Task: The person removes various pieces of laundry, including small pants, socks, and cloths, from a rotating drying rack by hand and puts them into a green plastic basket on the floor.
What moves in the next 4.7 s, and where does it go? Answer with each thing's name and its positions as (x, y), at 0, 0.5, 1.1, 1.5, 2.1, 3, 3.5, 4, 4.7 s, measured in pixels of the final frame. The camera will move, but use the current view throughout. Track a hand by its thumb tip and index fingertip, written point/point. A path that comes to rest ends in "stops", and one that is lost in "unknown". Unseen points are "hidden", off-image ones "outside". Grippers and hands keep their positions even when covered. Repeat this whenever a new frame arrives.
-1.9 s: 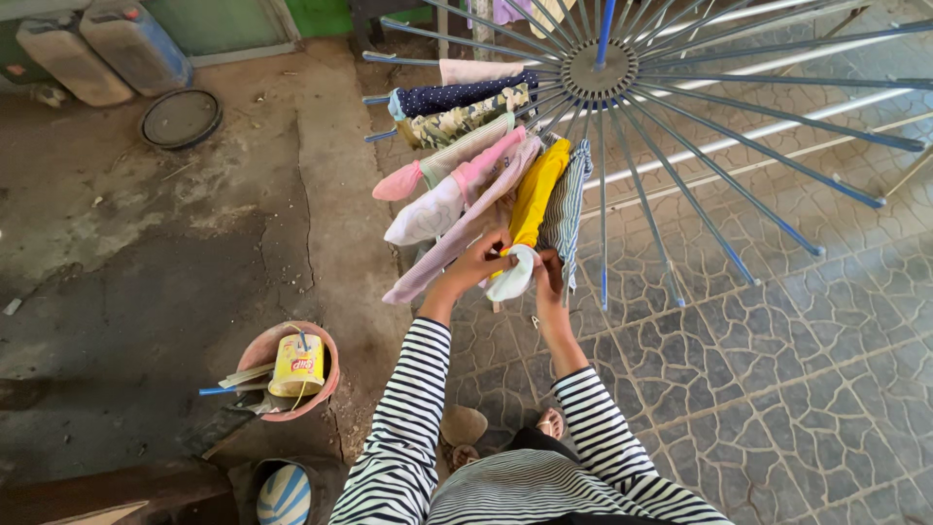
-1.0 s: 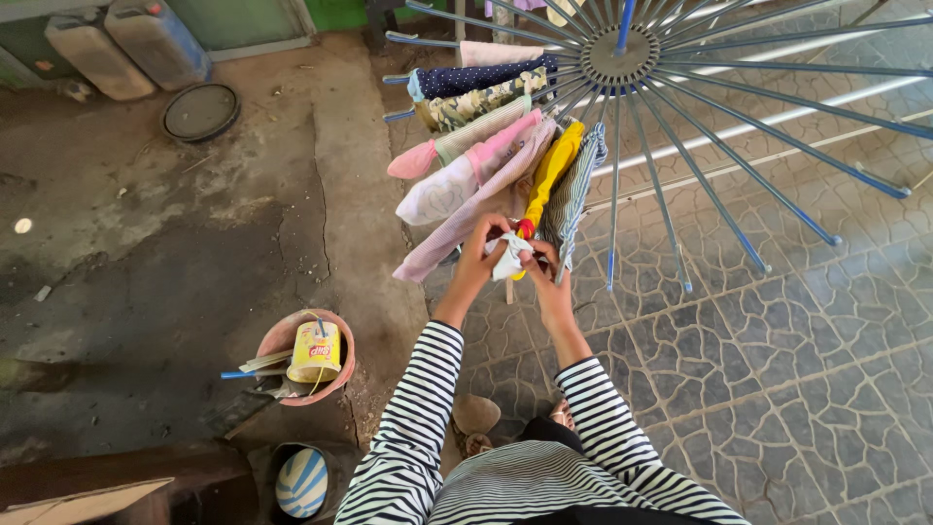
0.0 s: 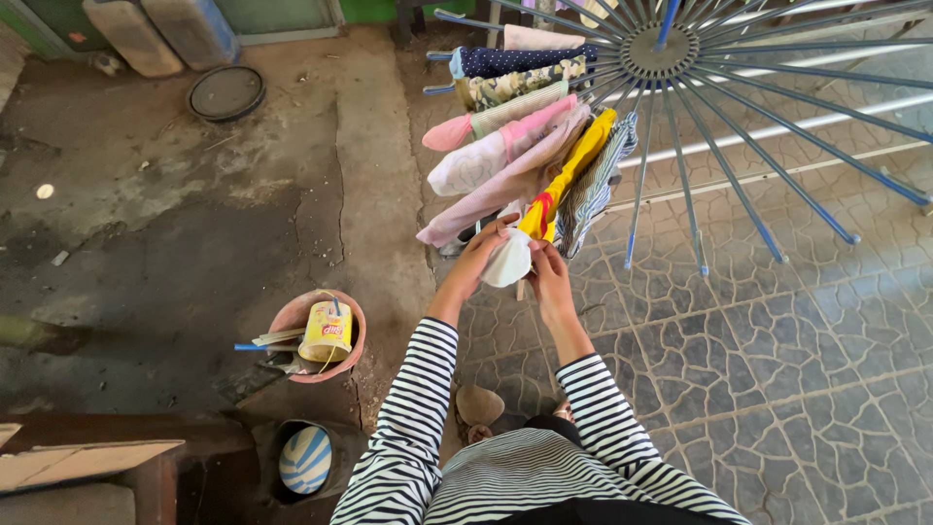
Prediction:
small white baby mitten: (509, 260) (507, 285) (547, 302) (667, 378) outside outside outside outside outside
left hand: (504, 234)/(518, 219) (497, 258)/(507, 247) (532, 279)/(528, 282) (665, 358)/(665, 336) outside outside outside outside outside
right hand: (537, 246)/(528, 244) (528, 264)/(524, 259) (571, 282)/(564, 264) (697, 361)/(674, 356) outside outside outside outside outside

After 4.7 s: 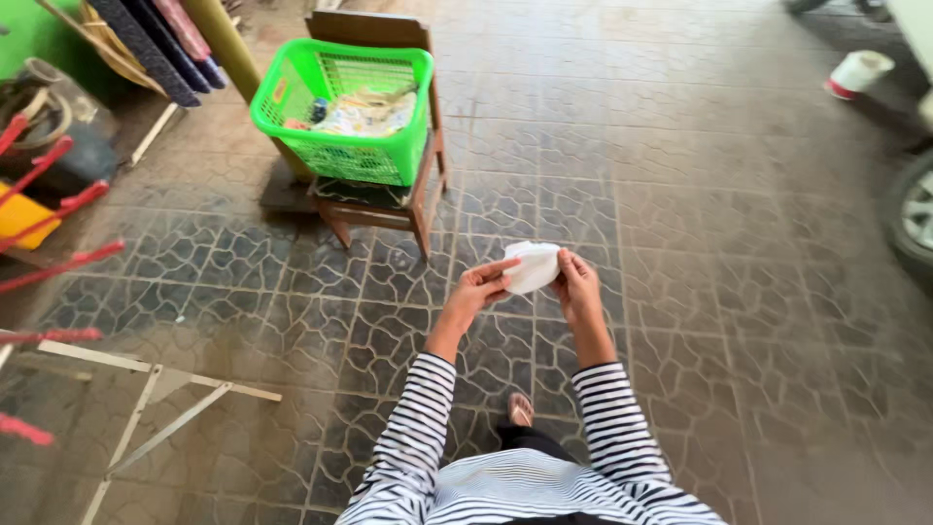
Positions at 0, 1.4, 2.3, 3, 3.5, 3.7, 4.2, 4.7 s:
small white baby mitten: (532, 267) (135, 320) (152, 286) (142, 285) (152, 289) (152, 280) stops
left hand: (509, 278)/(516, 260) (207, 346)/(203, 327) (218, 326)/(205, 314) (214, 325)/(192, 310) (217, 323)/(198, 314) (208, 332)/(202, 333) (147, 334)/(151, 326) (163, 362)/(165, 351)
right hand: (565, 250)/(550, 251) (238, 305)/(224, 303) (231, 300)/(206, 293) (228, 315)/(196, 308) (227, 309)/(204, 314) (219, 292)/(197, 290) (204, 279)/(192, 280) (189, 267)/(187, 271)

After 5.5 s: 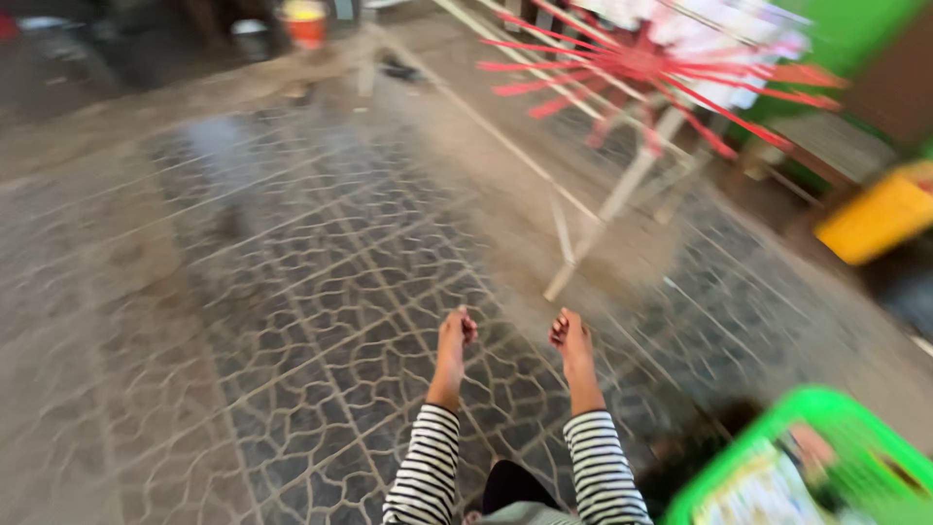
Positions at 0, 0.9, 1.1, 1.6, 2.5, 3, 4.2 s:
left hand: (460, 305)/(467, 319) (382, 362)/(395, 369) (325, 344)/(338, 353) (230, 261)/(242, 268) (172, 100)/(189, 96) (110, 34)/(128, 31) outside
right hand: (565, 308)/(564, 323) (483, 308)/(490, 321) (434, 285)/(438, 300) (343, 221)/(345, 233) (234, 68)/(229, 66) (197, 20)/(194, 18) outside

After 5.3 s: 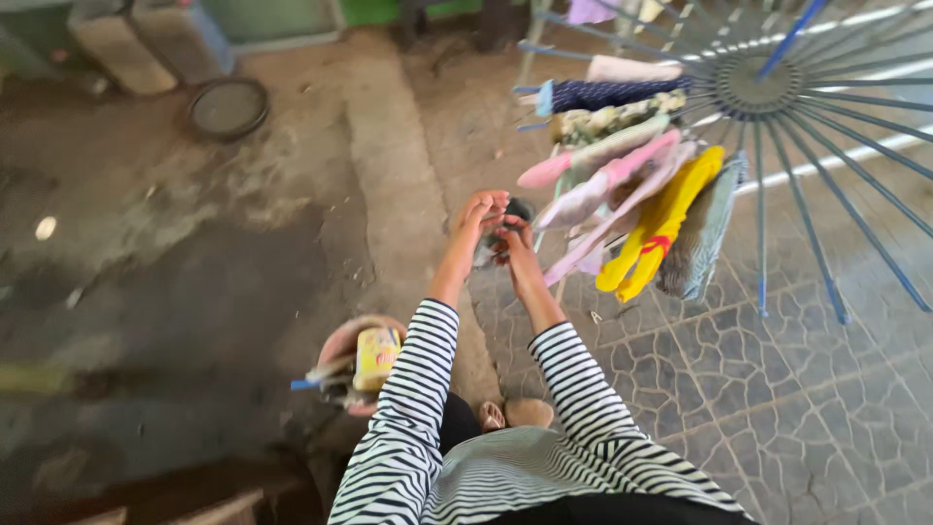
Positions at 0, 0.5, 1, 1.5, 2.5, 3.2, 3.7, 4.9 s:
small pink baby mitten: (544, 172) (520, 173) (526, 198) (527, 203) (534, 195) (493, 210) (518, 279) outside
left hand: (485, 199)/(502, 198) (503, 163)/(520, 157) (518, 178)/(535, 169) (532, 179)/(534, 178) (534, 164)/(535, 165) (503, 188)/(510, 189) (511, 257)/(529, 278) outside
right hand: (506, 233)/(507, 221) (527, 200)/(536, 190) (537, 204)/(544, 193) (540, 192)/(545, 192) (550, 187)/(551, 186) (506, 199)/(503, 196) (547, 287)/(541, 285) outside

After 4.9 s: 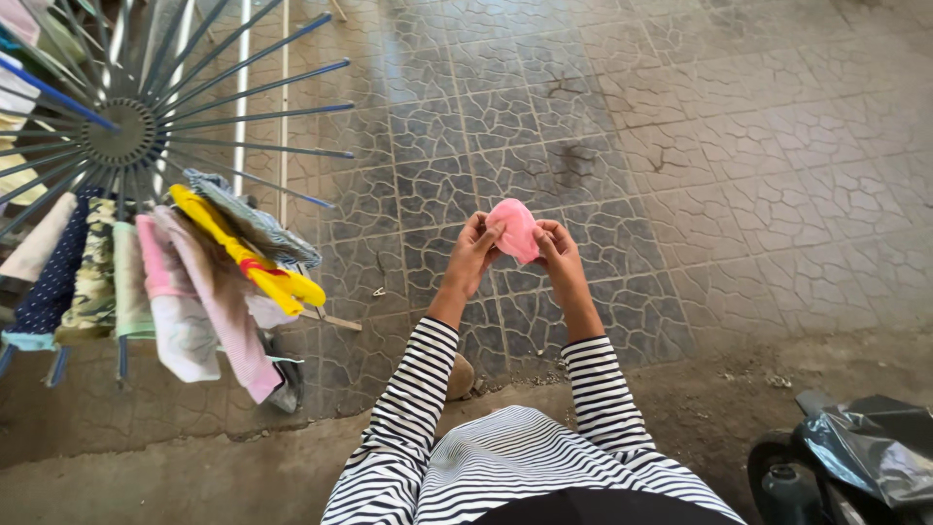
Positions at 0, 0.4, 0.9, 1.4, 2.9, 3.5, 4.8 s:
small pink baby mitten: (513, 230) (541, 215) (557, 135) (547, 25) outside outside outside
left hand: (499, 225)/(497, 224) (528, 212)/(527, 206) (552, 136)/(552, 134) (537, 28)/(541, 30) outside outside outside
right hand: (538, 232)/(533, 230) (556, 211)/(556, 214) (570, 135)/(576, 141) (556, 21)/(562, 24) outside outside outside

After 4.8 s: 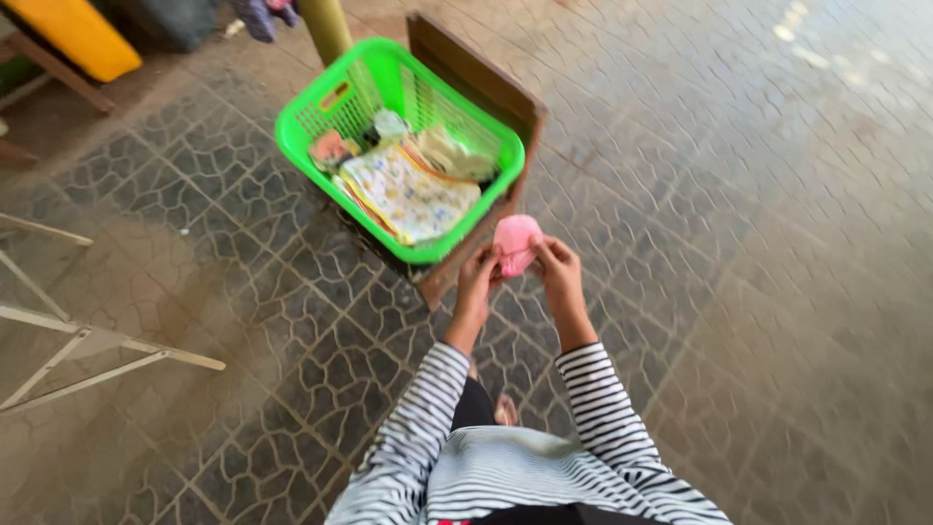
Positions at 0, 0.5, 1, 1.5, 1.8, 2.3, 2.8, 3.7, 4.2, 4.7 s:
small pink baby mitten: (516, 244) (426, 198) (383, 174) (366, 164) (361, 164) (354, 156) (349, 159) (349, 159) hidden hidden
left hand: (494, 246)/(501, 246) (417, 219)/(421, 216) (374, 190)/(368, 190) (361, 170)/(351, 164) (357, 171)/(346, 159) (351, 171)/(341, 152) (341, 175)/(329, 164) (356, 262)/(357, 261) (457, 315)/(457, 314) (501, 358)/(499, 349)
right hand: (538, 238)/(530, 238) (439, 193)/(440, 190) (398, 171)/(392, 165) (380, 166)/(370, 159) (377, 168)/(370, 161) (365, 156)/(351, 147) (371, 155)/(359, 153) (364, 148)/(357, 154) (412, 184)/(409, 193) (417, 234)/(422, 240)

